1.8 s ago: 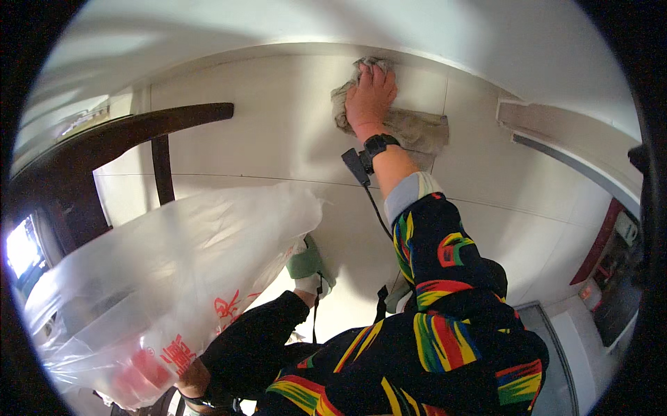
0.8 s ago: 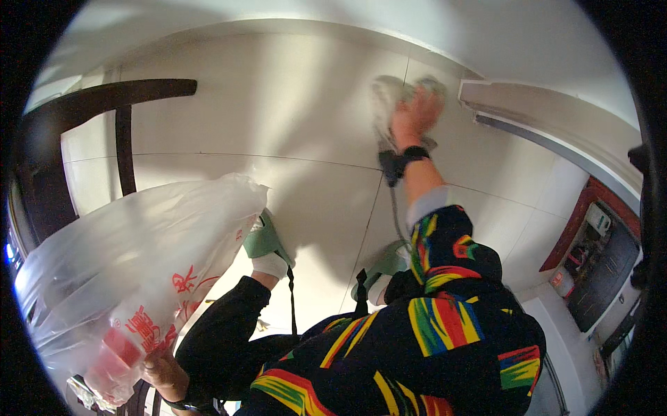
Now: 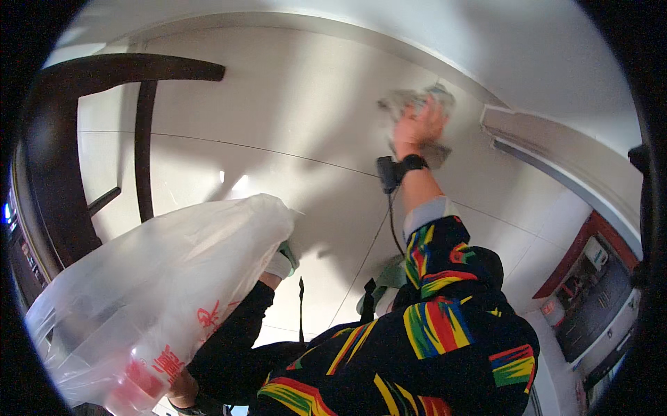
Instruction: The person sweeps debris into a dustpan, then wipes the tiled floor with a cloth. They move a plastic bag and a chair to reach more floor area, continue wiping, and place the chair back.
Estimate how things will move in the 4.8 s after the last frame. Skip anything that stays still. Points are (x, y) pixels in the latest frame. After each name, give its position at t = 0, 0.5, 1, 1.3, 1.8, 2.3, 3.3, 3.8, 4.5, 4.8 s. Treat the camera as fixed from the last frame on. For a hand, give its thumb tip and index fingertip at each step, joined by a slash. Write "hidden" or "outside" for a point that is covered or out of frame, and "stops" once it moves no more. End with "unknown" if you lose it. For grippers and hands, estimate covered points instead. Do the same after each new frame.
gray-beige cleaning cloth: (404, 106) (289, 72) (371, 110) (401, 133) (332, 178) (335, 179) (346, 167) (362, 174) (434, 174) (428, 170)
plastic bag with spray bottles: hidden hidden hidden hidden hidden hidden (145, 283) (142, 297) (149, 277) (153, 300)
right hand: (410, 105)/(429, 95) (240, 64)/(234, 48) (396, 99)/(392, 79) (426, 130)/(443, 114) (366, 137)/(357, 127) (361, 183)/(351, 174) (382, 151)/(382, 132) (309, 163)/(311, 140) (482, 182)/(490, 169) (454, 169)/(474, 166)

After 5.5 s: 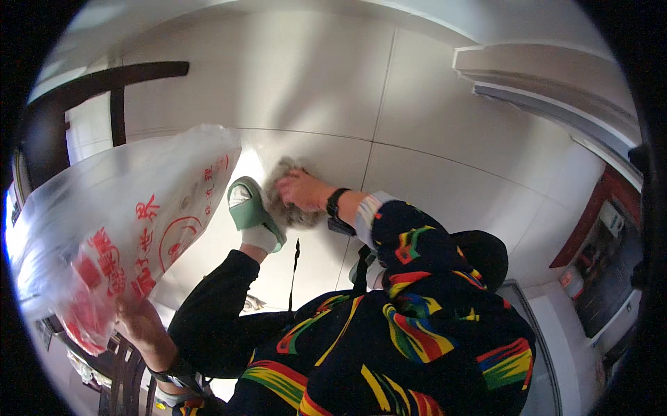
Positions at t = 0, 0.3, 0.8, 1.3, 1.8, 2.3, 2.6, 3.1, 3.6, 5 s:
gray-beige cleaning cloth: (290, 210) (346, 187) (379, 128) (348, 170) (349, 170) (345, 171) (345, 169) (345, 171) (355, 174) (355, 174)
plastic bag with spray bottles: (120, 224) (157, 116) (345, 38) (421, 48) (425, 33) (424, 41) (413, 35) (406, 39) (400, 44) (422, 60)
left hand: (116, 309)/(112, 283) (157, 179)/(136, 140) (327, 36)/(316, 21) (413, 32)/(408, 22) (412, 19)/outside (407, 22)/(409, 2) (383, 16)/outside (359, 12)/(352, 11) (346, 7)/(342, 12) (349, 75)/(348, 70)
right hand: (289, 198)/(283, 197) (350, 144)/(345, 145) (391, 97)/(392, 80) (356, 165)/(344, 155) (353, 164)/(343, 155) (352, 162)/(341, 153) (352, 162)/(341, 155) (352, 165)/(342, 156) (362, 156)/(358, 143) (476, 88)/(473, 98)

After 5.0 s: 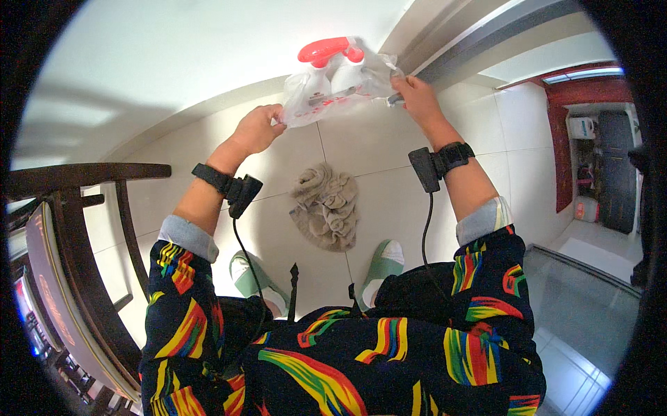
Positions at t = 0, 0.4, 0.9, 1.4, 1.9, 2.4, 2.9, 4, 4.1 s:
plastic bag with spray bottles: (336, 83) (333, 90) (331, 92) (334, 96) (336, 95) (335, 99) (340, 84) (354, 79) (354, 79)
left hand: (284, 125)/(283, 121) (276, 145)/(278, 139) (279, 145)/(278, 138) (278, 143)/(278, 134) (296, 123)/(280, 111) (294, 115)/(292, 119) (277, 82)/(281, 87) (349, 40)/(359, 25) (349, 41)/(360, 27)
right hand: (392, 80)/(396, 91) (387, 106)/(392, 107) (388, 118)/(388, 118) (392, 117)/(393, 119) (390, 119)/(392, 122) (389, 133)/(396, 136) (415, 98)/(409, 98) (369, 27)/outside (369, 28)/outside

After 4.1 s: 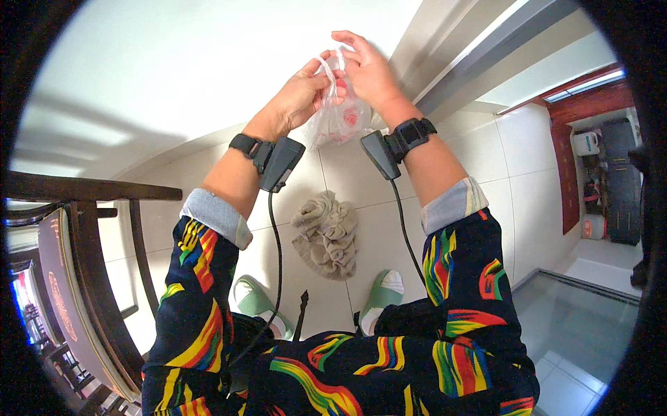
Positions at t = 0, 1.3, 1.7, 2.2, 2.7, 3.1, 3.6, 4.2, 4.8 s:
plastic bag with spray bottles: (338, 109) (329, 108) (335, 107) (337, 111) (337, 110) (345, 114) (347, 123) (382, 149) (391, 155)
left hand: (330, 77)/(339, 65) (316, 63)/(319, 68) (334, 55)/(339, 64) (338, 66)/(346, 67) (341, 66)/(345, 68) (345, 64)/(340, 60) (341, 78)/(342, 80) (370, 103)/(379, 94) (396, 113)/(397, 101)
right hand: (345, 65)/(334, 39) (361, 71)/(360, 65) (353, 65)/(353, 65) (355, 61)/(350, 65) (349, 69)/(340, 61) (345, 73)/(335, 69) (353, 84)/(343, 77) (392, 114)/(388, 98) (405, 112)/(405, 107)

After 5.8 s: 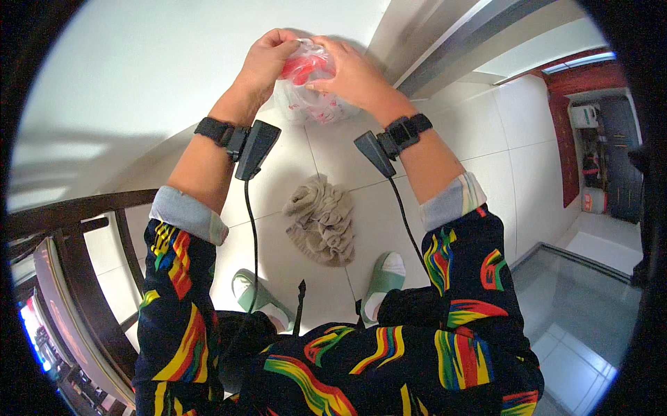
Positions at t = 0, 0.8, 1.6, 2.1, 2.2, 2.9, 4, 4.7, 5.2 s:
plastic bag with spray bottles: (310, 88) (367, 119) (445, 245) (466, 235) (474, 222) (469, 51) (493, 39) (503, 57) (510, 64)
left hand: (299, 40)/(301, 40) (224, 152)/(229, 152) (285, 281)/(283, 275) (291, 262)/(280, 264) (281, 263)/(268, 264) (384, 12)/(382, 14) outside (486, 24)/(485, 23) (497, 31)/(496, 31)
right hand: (313, 75)/(320, 41) (382, 115)/(395, 104) (469, 234)/(477, 238) (491, 212)/(496, 218) (498, 201)/(502, 208) (474, 33)/(478, 37) (498, 27)/(502, 32) (510, 49)/(512, 50) (518, 58)/(520, 58)

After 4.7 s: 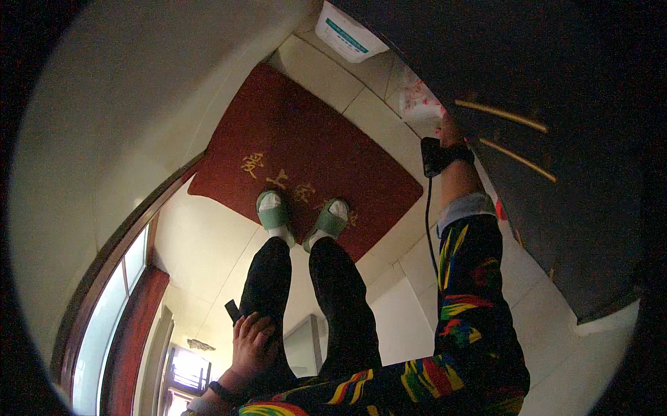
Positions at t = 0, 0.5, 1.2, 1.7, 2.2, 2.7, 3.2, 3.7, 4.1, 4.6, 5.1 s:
plastic bag with spray bottles: (420, 99) (448, 121) (438, 127) (438, 127) hidden hidden hidden hidden hidden hidden hidden
left hand: (270, 333)/(267, 320) (317, 362)/(316, 352) (333, 361)/(330, 350) (295, 390)/(295, 386) (328, 377)/(330, 374) (315, 390)/(317, 386) (341, 367)/(346, 360) outside/(286, 414) (290, 413)/(293, 410) outside outside
right hand: (442, 105)/(451, 97) (478, 145)/(486, 136) (436, 235)/(434, 225) (457, 272)/(456, 261) (257, 266)/(253, 247) (178, 349)/(175, 336) (187, 372)/(183, 361) (192, 376)/(189, 367) (191, 393)/(190, 386) (200, 394)/(197, 386) outside

